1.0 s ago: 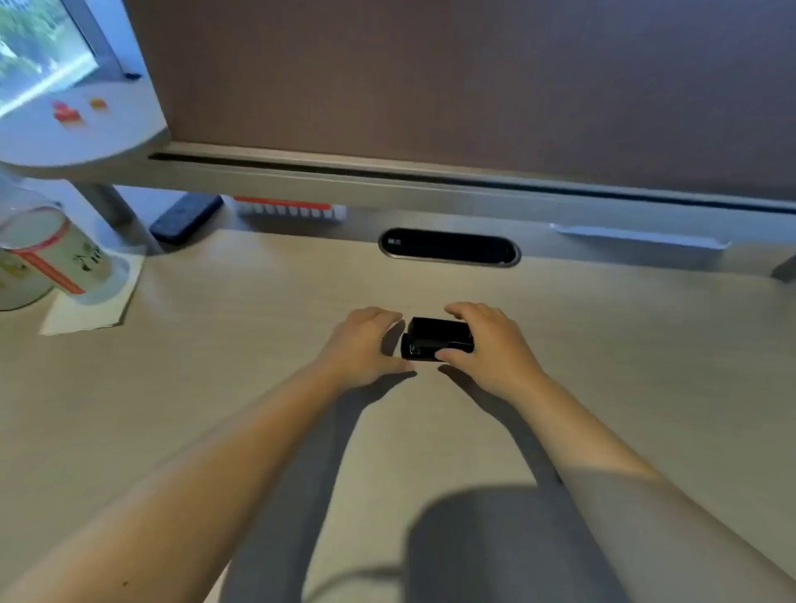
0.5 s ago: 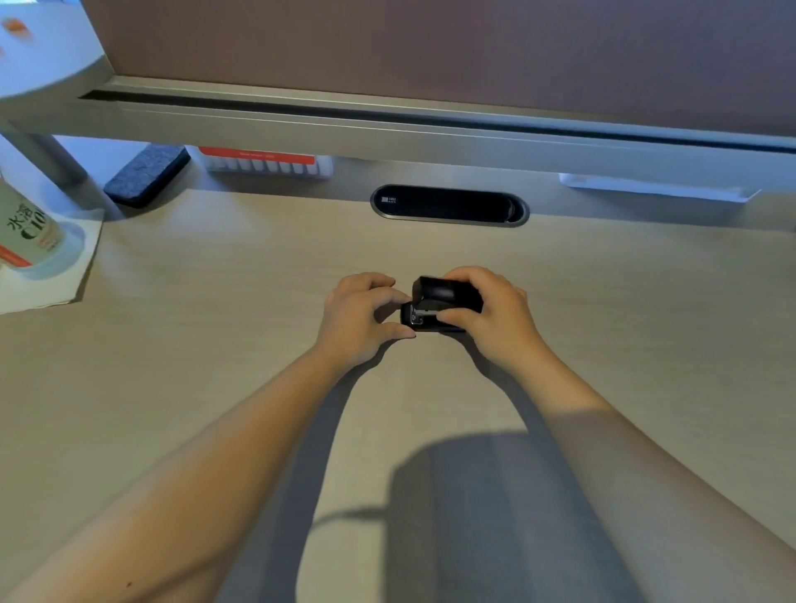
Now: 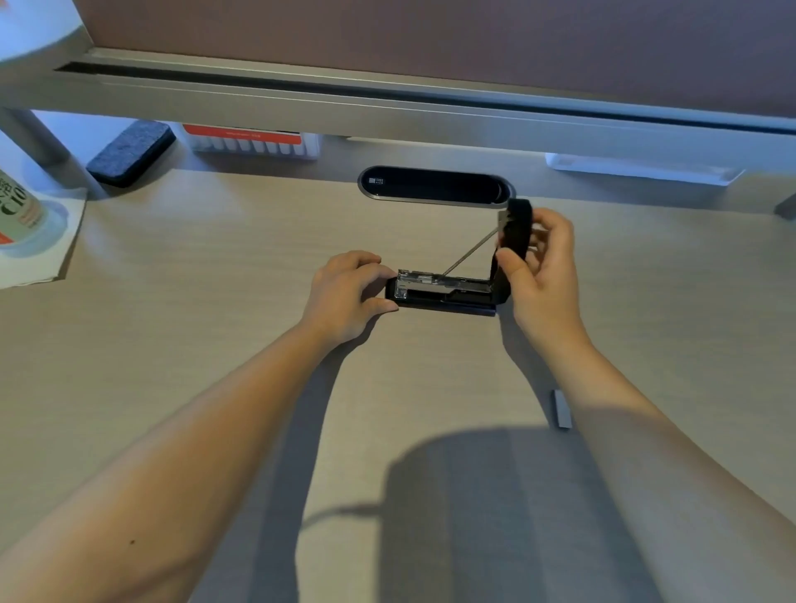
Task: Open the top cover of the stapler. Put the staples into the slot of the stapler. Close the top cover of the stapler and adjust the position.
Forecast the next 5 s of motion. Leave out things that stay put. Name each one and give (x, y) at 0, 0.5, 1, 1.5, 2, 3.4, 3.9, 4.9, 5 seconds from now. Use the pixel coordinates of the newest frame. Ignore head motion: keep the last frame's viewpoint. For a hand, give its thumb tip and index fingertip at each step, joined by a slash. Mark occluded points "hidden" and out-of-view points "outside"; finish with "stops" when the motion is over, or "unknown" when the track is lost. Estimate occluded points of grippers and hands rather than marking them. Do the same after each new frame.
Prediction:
black stapler: (450, 291) (455, 293) (460, 313) (466, 342) (478, 464) (475, 586) (475, 584) (454, 567) (454, 564)
silver strip of staples: (562, 409) (562, 409) (562, 409) (519, 412) (510, 513) outside outside outside outside
left hand: (394, 298)/(392, 269) (404, 307)/(392, 274) (409, 327)/(392, 296) (415, 358)/(399, 325) (427, 483)/(410, 442) outside/(417, 545) outside/(418, 543) (384, 565)/(376, 512) (387, 561)/(376, 510)
right hand: (499, 249)/(515, 208) (564, 274)/(601, 240) (535, 408)/(572, 394) (525, 419)/(530, 407) (518, 517)/(520, 496) outside/(471, 597) outside (578, 599)/(672, 536) (599, 590)/(693, 536)

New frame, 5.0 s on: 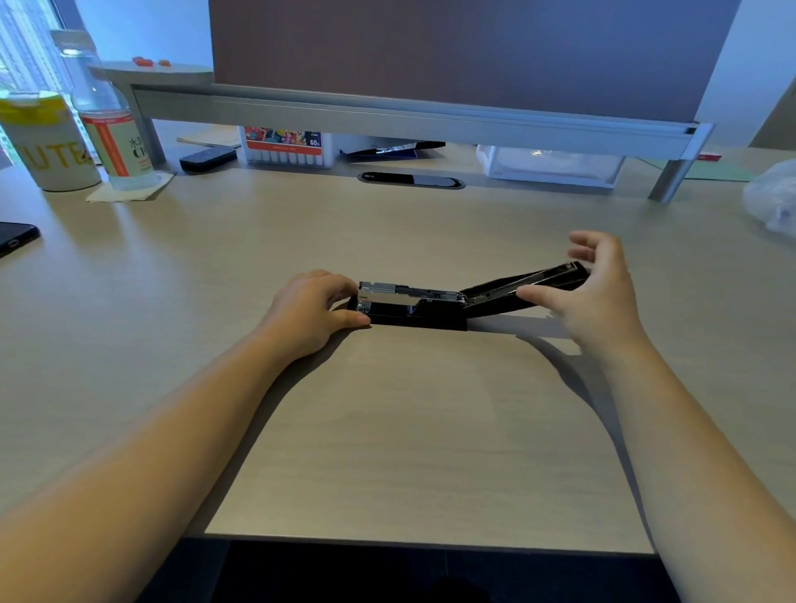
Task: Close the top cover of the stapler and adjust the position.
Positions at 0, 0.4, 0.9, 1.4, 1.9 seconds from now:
black stapler: (420, 307) (427, 304) (410, 293) (421, 295) (422, 295)
left hand: (370, 311)/(363, 289) (381, 312)/(372, 288) (384, 312)/(375, 288) (397, 251)/(387, 280) (396, 269)/(382, 284)
right hand: (517, 283)/(565, 231) (470, 249)/(481, 215) (407, 283)/(394, 243) (432, 311)/(444, 268) (437, 313)/(448, 275)

